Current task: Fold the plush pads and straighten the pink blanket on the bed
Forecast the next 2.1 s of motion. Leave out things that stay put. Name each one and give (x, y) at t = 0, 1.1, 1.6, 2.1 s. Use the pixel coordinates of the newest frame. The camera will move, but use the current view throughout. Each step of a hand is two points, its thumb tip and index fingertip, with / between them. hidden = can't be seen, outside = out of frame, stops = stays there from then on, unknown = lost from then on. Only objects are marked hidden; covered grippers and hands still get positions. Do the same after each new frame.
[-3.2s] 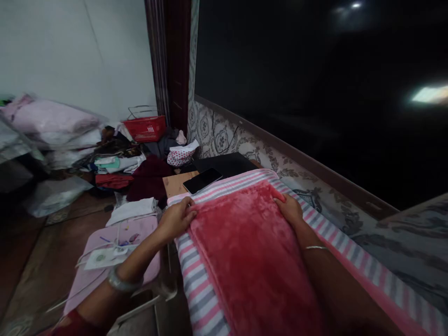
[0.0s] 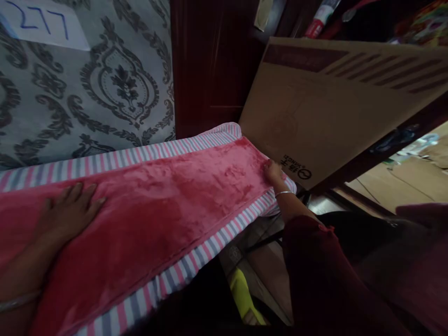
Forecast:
pink plush pad: (119, 229) (64, 246) (103, 228) (120, 203)
left hand: (105, 195)/(103, 180) (119, 288)/(125, 284) (164, 246)/(180, 231) (208, 229)/(216, 224)
right hand: (266, 165)/(267, 162) (277, 168)/(283, 166) (275, 169)/(277, 171) (275, 168)/(277, 169)

